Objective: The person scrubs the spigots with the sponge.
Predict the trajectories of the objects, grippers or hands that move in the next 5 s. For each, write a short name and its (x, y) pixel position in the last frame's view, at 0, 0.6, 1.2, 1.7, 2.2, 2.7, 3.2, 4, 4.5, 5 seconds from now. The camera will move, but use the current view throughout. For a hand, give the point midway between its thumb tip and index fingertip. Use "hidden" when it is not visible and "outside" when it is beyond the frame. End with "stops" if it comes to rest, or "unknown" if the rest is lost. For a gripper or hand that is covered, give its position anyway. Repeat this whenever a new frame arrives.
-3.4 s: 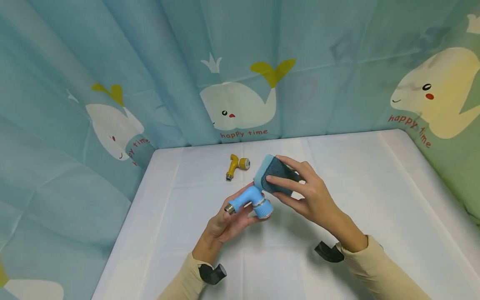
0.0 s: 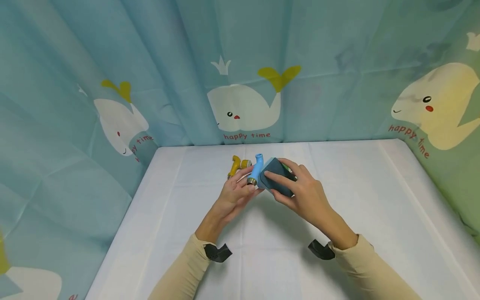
blue spigot: (257, 170) (260, 170) (267, 183) (262, 176) (257, 180) (259, 185) (255, 185) (261, 187) (266, 183) (289, 182)
blue sponge: (276, 177) (280, 175) (287, 178) (291, 184) (296, 182) (287, 182) (278, 179) (288, 182) (286, 175) (324, 178)
left hand: (256, 176) (261, 177) (265, 183) (253, 167) (253, 177) (263, 186) (259, 186) (261, 189) (267, 181) (287, 181)
right hand: (269, 184) (276, 179) (282, 182) (292, 184) (295, 183) (284, 183) (275, 183) (285, 178) (288, 176) (323, 175)

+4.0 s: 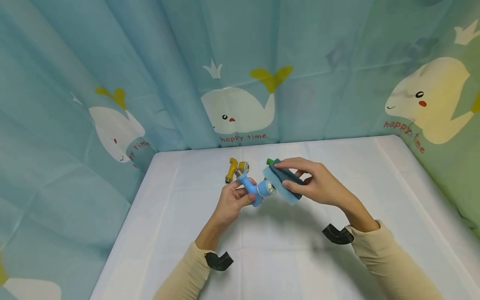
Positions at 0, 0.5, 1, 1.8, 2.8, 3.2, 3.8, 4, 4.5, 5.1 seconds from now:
blue spigot: (256, 188) (261, 184) (285, 182) (315, 169) (319, 173) stops
green spigot: (270, 162) (270, 162) (270, 162) (270, 162) (270, 162) (270, 162) (275, 167) (270, 164) (253, 174) (239, 188)
blue sponge: (283, 182) (281, 175) (319, 177) (365, 197) (361, 199) (358, 199) (356, 204) (355, 204) (344, 203) (284, 187)
left hand: (257, 190) (263, 182) (283, 181) (310, 161) (312, 162) (281, 155) (280, 170) (276, 165) (262, 170) (267, 180)
right hand: (280, 178) (283, 176) (318, 174) (368, 192) (365, 193) (361, 193) (359, 197) (358, 197) (347, 197) (284, 184)

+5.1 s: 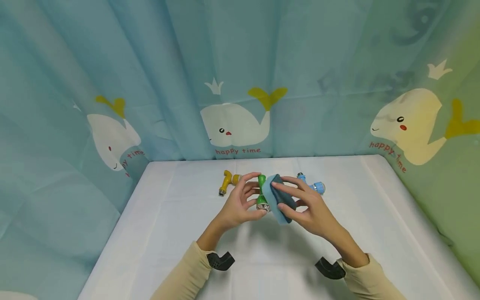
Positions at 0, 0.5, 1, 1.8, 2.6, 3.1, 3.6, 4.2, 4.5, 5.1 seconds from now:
green spigot: (262, 193) (251, 187) (248, 183) (253, 184) (253, 190) (252, 198) (252, 200) (260, 200) (259, 192) (251, 180)
blue sponge: (278, 198) (272, 194) (266, 189) (268, 188) (265, 186) (260, 185) (265, 191) (266, 186) (277, 194) (268, 191)
left hand: (262, 191) (253, 189) (250, 186) (251, 189) (249, 192) (249, 193) (251, 195) (251, 195) (248, 194) (239, 181)
right hand: (278, 196) (269, 191) (264, 191) (265, 186) (260, 187) (257, 195) (261, 203) (262, 197) (268, 194) (260, 193)

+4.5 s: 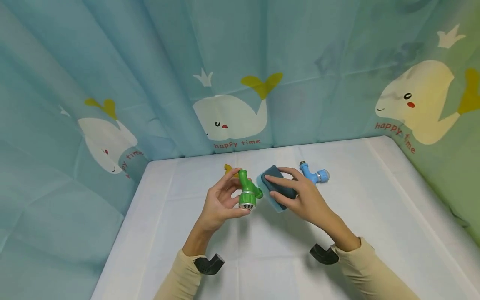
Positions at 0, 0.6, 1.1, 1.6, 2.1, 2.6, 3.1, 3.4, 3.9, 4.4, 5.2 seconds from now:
green spigot: (248, 191) (240, 177) (238, 175) (245, 180) (247, 194) (248, 202) (253, 206) (253, 205) (251, 203) (244, 191) (247, 198)
blue sponge: (276, 187) (266, 185) (263, 183) (278, 180) (269, 196) (273, 194) (265, 190) (267, 189) (268, 193) (276, 192) (275, 198)
left hand: (245, 190) (236, 177) (234, 172) (238, 176) (242, 191) (245, 201) (244, 207) (244, 208) (243, 205) (235, 188) (241, 199)
right hand: (267, 188) (258, 188) (255, 186) (269, 179) (263, 188) (269, 189) (265, 180) (267, 179) (266, 182) (275, 185) (274, 190)

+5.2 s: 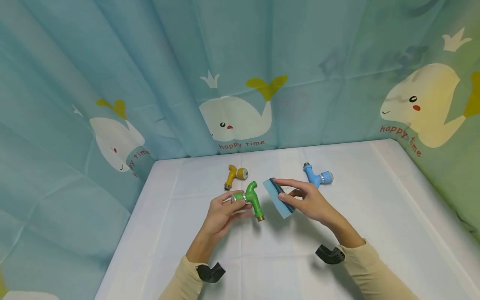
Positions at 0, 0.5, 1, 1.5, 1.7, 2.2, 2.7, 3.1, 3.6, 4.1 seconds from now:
green spigot: (251, 197) (248, 196) (247, 198) (250, 200) (247, 201) (247, 201) (247, 202) (248, 199) (243, 186) (239, 180)
blue sponge: (278, 197) (269, 197) (269, 199) (274, 198) (266, 198) (268, 199) (269, 202) (273, 201) (271, 184) (274, 177)
left hand: (244, 198) (248, 202) (251, 195) (251, 201) (252, 201) (251, 202) (253, 204) (250, 201) (237, 186) (230, 181)
right hand: (277, 190) (265, 192) (263, 194) (266, 194) (260, 193) (261, 194) (263, 194) (268, 193) (274, 177) (277, 168)

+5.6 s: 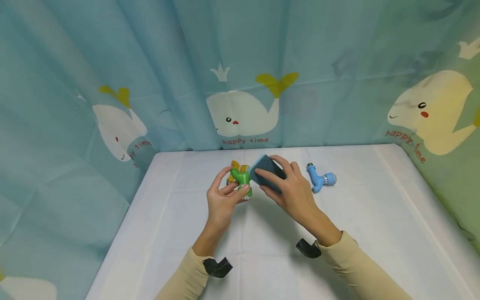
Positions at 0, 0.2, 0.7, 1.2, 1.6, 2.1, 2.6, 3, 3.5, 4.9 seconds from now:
green spigot: (242, 179) (241, 179) (247, 189) (250, 195) (254, 192) (248, 189) (239, 187) (237, 187) (245, 194) (247, 205)
blue sponge: (266, 173) (269, 174) (262, 176) (266, 184) (276, 176) (289, 176) (292, 179) (294, 180) (292, 183) (264, 196)
left hand: (240, 177) (240, 177) (249, 186) (252, 196) (250, 192) (248, 188) (242, 185) (240, 182) (243, 183) (250, 193)
right hand: (259, 180) (260, 181) (260, 174) (261, 180) (269, 176) (286, 173) (290, 174) (291, 176) (290, 178) (259, 202)

